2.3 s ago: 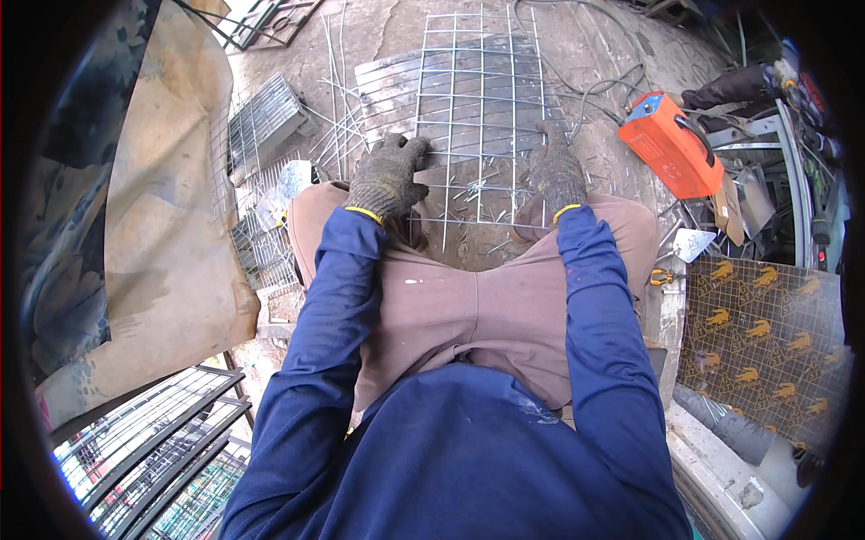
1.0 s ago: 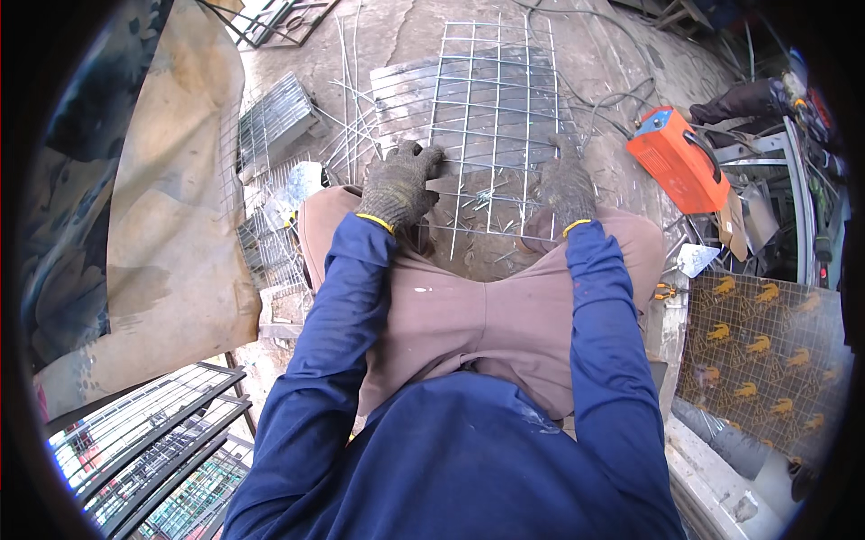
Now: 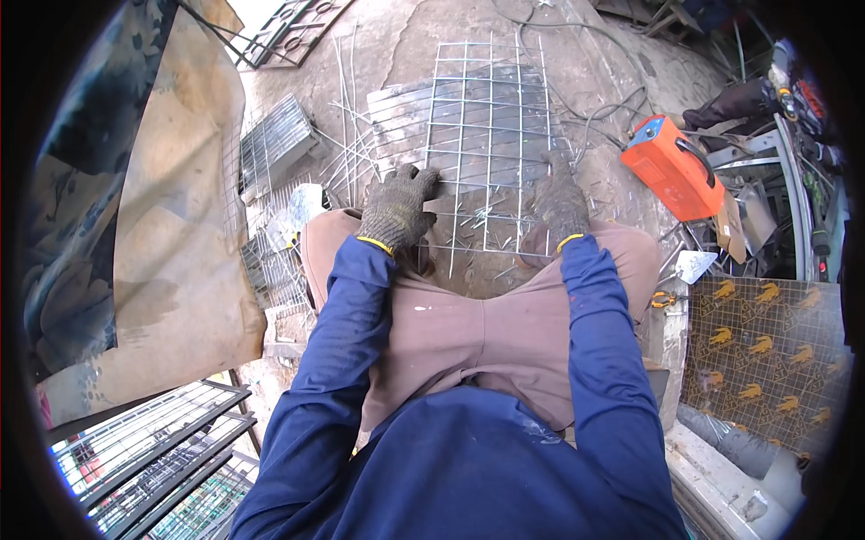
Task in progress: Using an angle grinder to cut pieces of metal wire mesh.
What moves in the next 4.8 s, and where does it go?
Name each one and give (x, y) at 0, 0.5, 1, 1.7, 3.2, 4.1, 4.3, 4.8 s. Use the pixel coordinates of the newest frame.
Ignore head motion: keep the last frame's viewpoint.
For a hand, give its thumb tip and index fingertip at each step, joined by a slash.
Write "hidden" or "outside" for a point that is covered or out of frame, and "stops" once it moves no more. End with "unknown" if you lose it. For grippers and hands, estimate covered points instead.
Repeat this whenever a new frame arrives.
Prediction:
right hand: (541, 183)/(546, 155) (540, 189)/(548, 152) (538, 186)/(547, 153) (540, 184)/(546, 153) (686, 202)/(641, 164) (763, 494)/(748, 465) (773, 479)/(765, 446) (581, 167)/(581, 158)

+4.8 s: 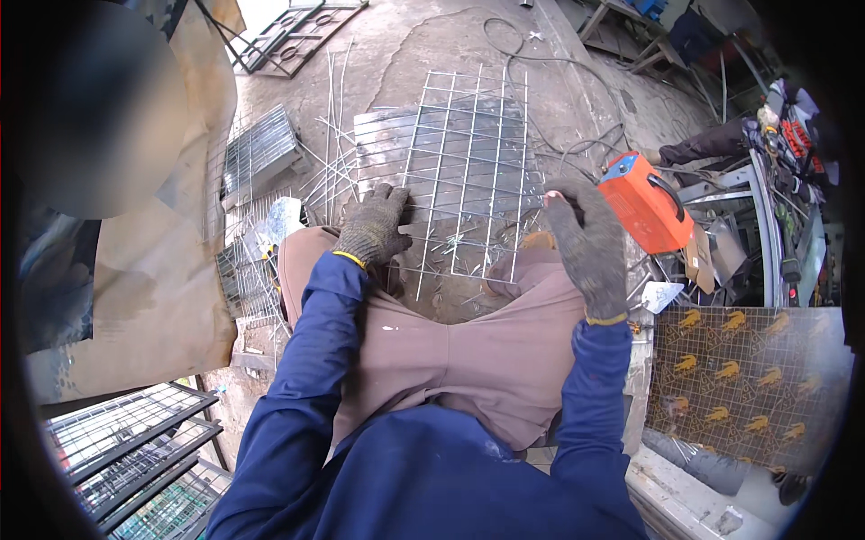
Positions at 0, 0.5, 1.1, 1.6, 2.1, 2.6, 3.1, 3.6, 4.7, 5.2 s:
right hand: (550, 201)/(551, 192) (507, 234)/(528, 205) (509, 236)/(526, 203) (512, 240)/(529, 197) (510, 239)/(528, 197) (509, 239)/(524, 207) (510, 238)/(523, 204) (510, 240)/(530, 198) (507, 249)/(516, 215) (514, 233)/(529, 199)

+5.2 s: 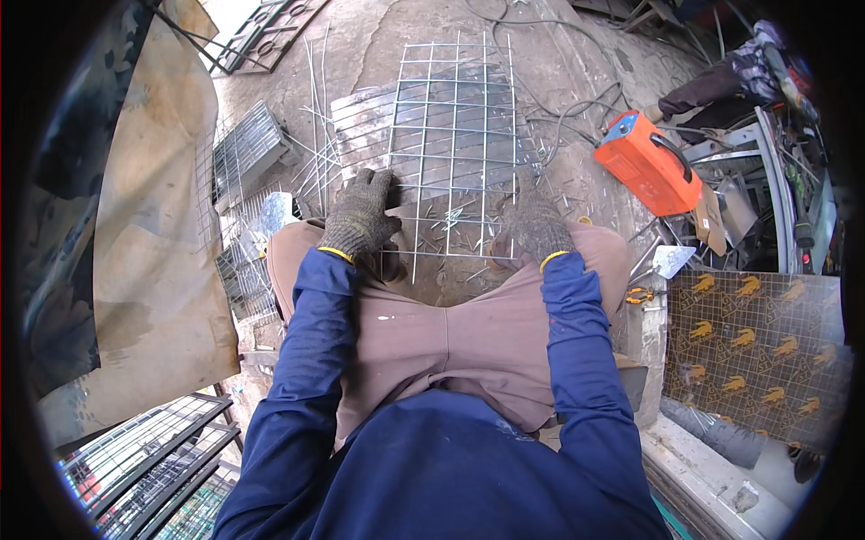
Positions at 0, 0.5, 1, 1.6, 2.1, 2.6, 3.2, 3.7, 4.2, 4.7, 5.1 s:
narrow wire mesh strip: (409, 144) (409, 144) (409, 145) (408, 146) (410, 145) (409, 144) (408, 141) (406, 133) (390, 148) (260, 95) (201, 68)
left hand: (393, 221)/(389, 181) (392, 221)/(391, 180) (388, 220)/(392, 178) (390, 220)/(391, 177) (389, 222)/(393, 176) (390, 223)/(391, 176) (393, 217)/(393, 174) (396, 201)/(385, 160) (389, 209)/(381, 172) (180, 109)/(220, 59) (167, 66)/(163, 38)
right hand: (511, 205)/(524, 167) (506, 214)/(525, 168) (507, 214)/(524, 171) (508, 209)/(520, 171) (507, 210)/(522, 172) (507, 216)/(522, 172) (512, 211)/(517, 190) (508, 209)/(521, 175) (504, 204)/(520, 167) stops

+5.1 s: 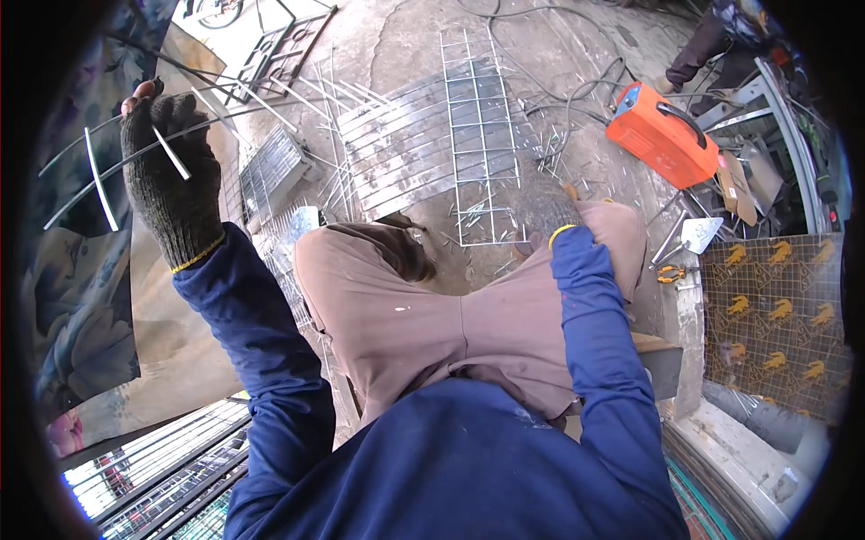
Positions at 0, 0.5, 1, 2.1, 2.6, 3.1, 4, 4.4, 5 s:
narrow wire mesh strip: (203, 108) (318, 76) (406, 138) (412, 143) stops
left hand: (174, 111)/(165, 88) (265, 48)/(293, 30) (410, 131)/(384, 105) (406, 188)/(400, 170) (409, 188)/(401, 169) (408, 192)/(399, 172) (413, 193)/(405, 170) stops

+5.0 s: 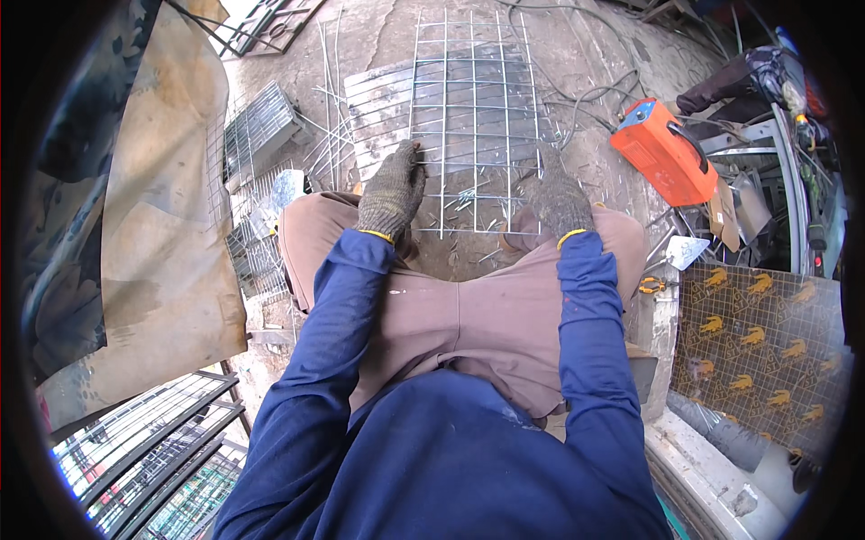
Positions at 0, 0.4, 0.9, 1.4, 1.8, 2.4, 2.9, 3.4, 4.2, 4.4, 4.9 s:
left hand: (421, 170)/(414, 145) (421, 170)/(415, 145) (434, 172)/(416, 145) (442, 192)/(419, 168) (452, 243)/(434, 190) (442, 241)/(431, 191) (445, 239)/(436, 187) unknown

